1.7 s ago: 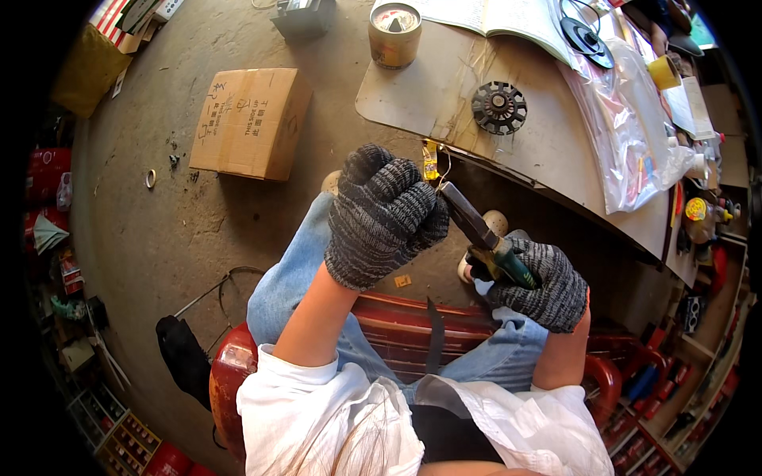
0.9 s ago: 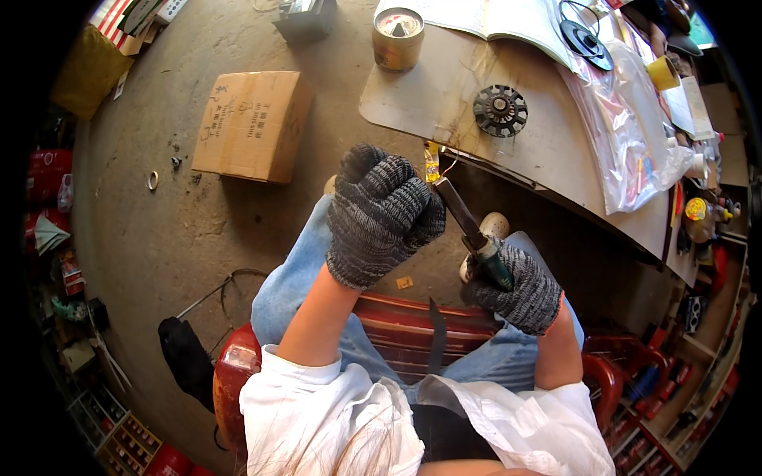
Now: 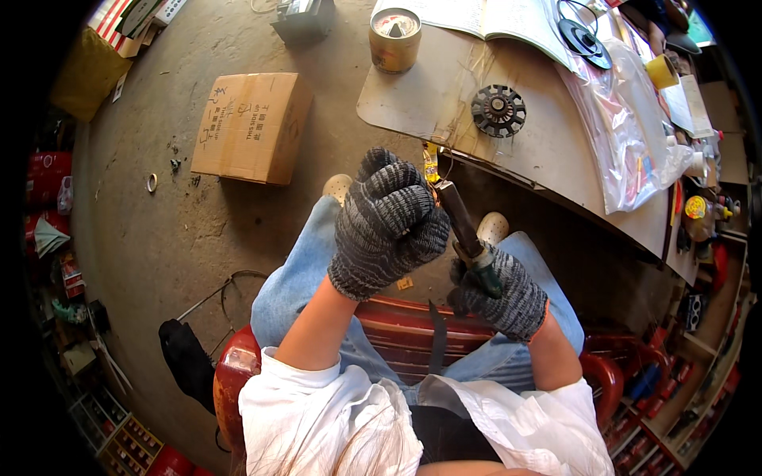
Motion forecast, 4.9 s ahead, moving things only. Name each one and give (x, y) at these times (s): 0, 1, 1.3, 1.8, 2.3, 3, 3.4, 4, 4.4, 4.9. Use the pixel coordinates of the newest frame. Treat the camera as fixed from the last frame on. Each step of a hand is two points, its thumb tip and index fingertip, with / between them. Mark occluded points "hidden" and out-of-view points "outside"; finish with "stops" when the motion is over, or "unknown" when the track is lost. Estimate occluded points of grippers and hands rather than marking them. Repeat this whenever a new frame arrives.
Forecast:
bundle of copper wire: (421, 176) (420, 167) (420, 167) (419, 166) (418, 164) (416, 165) (434, 167) (417, 167) (406, 168) (409, 168)
left hand: (436, 219)/(428, 214) (428, 194)/(420, 193) (427, 193)/(419, 191) (427, 194)/(418, 192) (425, 191)/(418, 192) (426, 195)/(418, 194) (433, 211)/(435, 188) (439, 205)/(433, 187) (428, 201)/(422, 202) (419, 205)/(426, 198)
right hand: (455, 301)/(458, 278) (465, 329)/(438, 299) (463, 325)/(441, 295) (451, 322)/(441, 294) (455, 325)/(447, 298) (456, 320)/(443, 296) (462, 315)/(446, 298) (465, 312)/(447, 284) (467, 305)/(471, 268) (472, 302)/(477, 270)

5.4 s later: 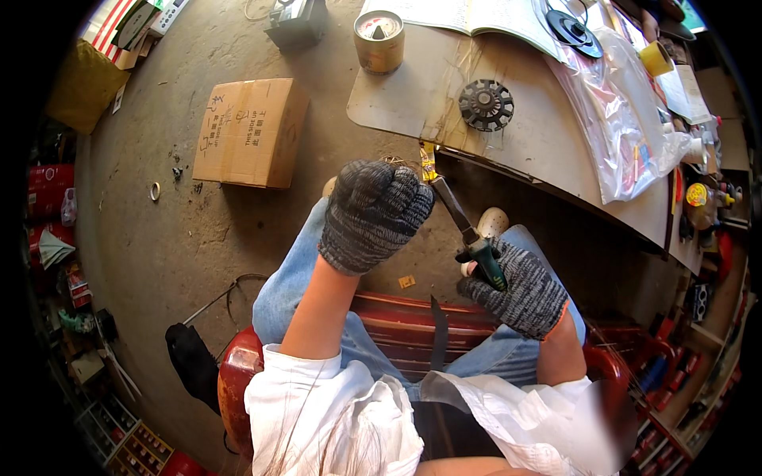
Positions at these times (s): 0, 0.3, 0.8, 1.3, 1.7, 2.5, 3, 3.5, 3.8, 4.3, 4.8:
pliers with green and yellow handles: (468, 232) (468, 232) (464, 231) (456, 239) (466, 229) (546, 191) (527, 189) (531, 189) (529, 190) (519, 200) (519, 192)
bundle of copper wire: (400, 165) (406, 166) (399, 169) (398, 168) (399, 174) (465, 266) (442, 230) (434, 241) (439, 239) (456, 240) (460, 223)
left hand: (406, 203)/(417, 195) (408, 204)/(420, 195) (405, 207)/(413, 199) (413, 197)/(400, 196) (412, 203)/(405, 202) (447, 267)/(462, 234) (406, 199)/(436, 196) (399, 214)/(424, 196) (433, 257)/(437, 217) (460, 252)/(458, 235) (441, 211)/(450, 208)
right hand: (466, 288)/(472, 260) (467, 292)/(472, 266) (472, 270)/(477, 265) (455, 286)/(453, 273) (456, 266)/(466, 241) (491, 240)/(494, 206) (487, 250)/(498, 217) (492, 260)/(497, 221) (490, 260)/(496, 222) (491, 272)/(495, 233) (482, 258)/(491, 221)

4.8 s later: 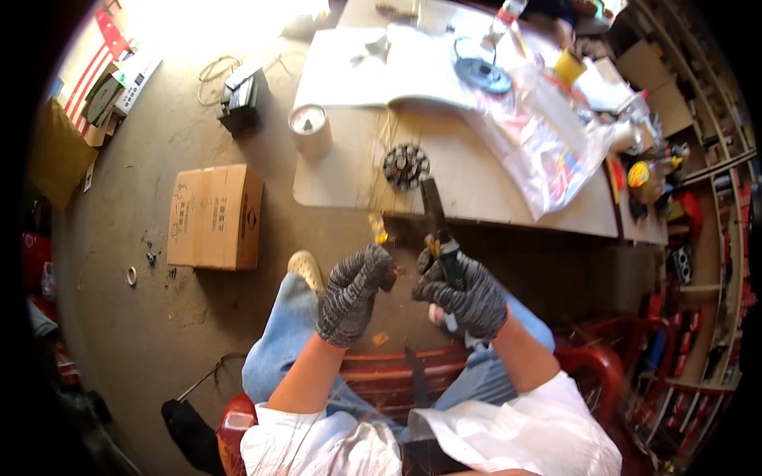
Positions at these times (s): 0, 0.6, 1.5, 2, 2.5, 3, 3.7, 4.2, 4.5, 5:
pliers with green and yellow handles: (441, 233) (454, 203) (453, 272) (447, 284) (441, 284) (431, 298) stops
bundle of copper wire: (395, 271) (387, 253) (369, 215) (371, 241) (380, 254) (366, 272) (378, 287) stops
left hand: (377, 265)/(385, 261) (387, 244)/(395, 243) (328, 221)/(352, 209) (334, 239)/(351, 231) (341, 253)/(354, 246) (335, 267)/(343, 264) (350, 289)/(359, 292) (341, 275)/(356, 279) (351, 282)/(356, 264) (343, 284)/(362, 271)
right hand: (421, 295)/(423, 263) (436, 255)/(432, 252) (449, 344)/(433, 286) (437, 342)/(422, 290) (436, 344)/(416, 294) (434, 359)/(411, 312) (436, 361)/(416, 317) (433, 354)/(420, 322) (433, 354)/(420, 318) (430, 349)/(425, 332)

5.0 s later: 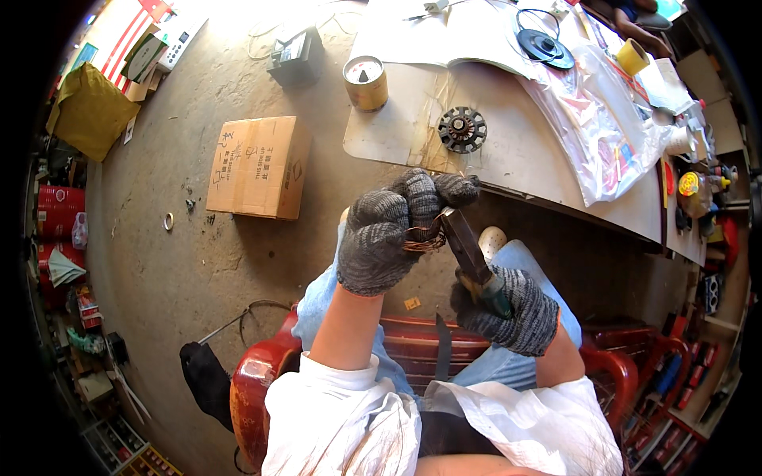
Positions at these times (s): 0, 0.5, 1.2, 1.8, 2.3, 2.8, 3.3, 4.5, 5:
pliers with green and yellow handles: (476, 268) (459, 279) (457, 272) (464, 272) (463, 275) (463, 277) (464, 270) stops
bundle of copper wire: (424, 240) (408, 217) (403, 224) (405, 222) (401, 225) (400, 229) (396, 224) (401, 223) (402, 221)
left hand: (388, 236)/(410, 225) (373, 208)/(399, 180) (364, 200)/(388, 200) (369, 198)/(388, 203) (379, 196)/(388, 206) (411, 209)/(414, 211) (362, 188)/(377, 207) (391, 205)/(405, 204) (365, 200)/(384, 198)
right hand: (464, 320)/(462, 302) (458, 342)/(454, 317) (456, 339)/(447, 302) (459, 341)/(446, 297) (461, 343)/(447, 306) (457, 336)/(451, 307) (449, 326)/(446, 302) (448, 323)/(446, 298) (447, 320)/(444, 293)

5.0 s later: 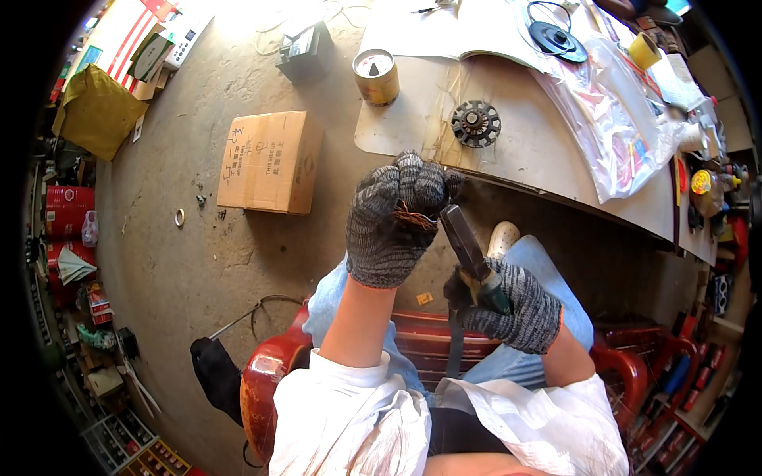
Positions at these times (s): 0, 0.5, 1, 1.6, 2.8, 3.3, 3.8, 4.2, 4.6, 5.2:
left hand: (376, 197)/(396, 194) (376, 197)/(398, 187) (376, 196)/(398, 188) (375, 199)/(398, 187) (382, 197)/(405, 190) (379, 199)/(393, 192) (381, 200)/(412, 190) (379, 197)/(407, 188) stops

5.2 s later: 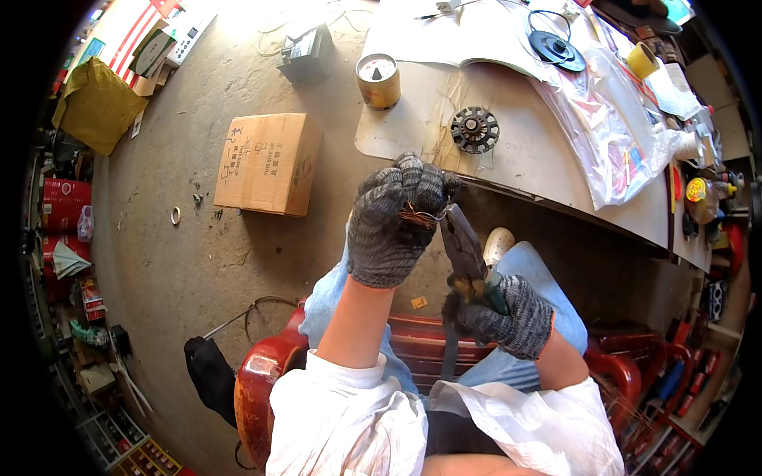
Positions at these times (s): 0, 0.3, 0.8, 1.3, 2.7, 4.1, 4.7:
pliers with green and yellow handles: (469, 265) (476, 259) (481, 249) (478, 247) (473, 250) (478, 245) (478, 245)
bundle of copper wire: (418, 218) (425, 216) (445, 213) (458, 214) (430, 211) (447, 207) (447, 207)
left hand: (396, 200)/(413, 190) (396, 196)/(407, 192) (439, 210)/(437, 210) (449, 219)/(443, 209) (395, 201)/(416, 193) (431, 199)/(435, 206) (429, 199)/(436, 209)
right hand: (460, 319)/(455, 299) (463, 310)/(456, 277) (465, 304)/(464, 274) (464, 300)/(466, 271) (459, 300)/(457, 287) (460, 290)/(464, 271) (461, 286)/(465, 275)

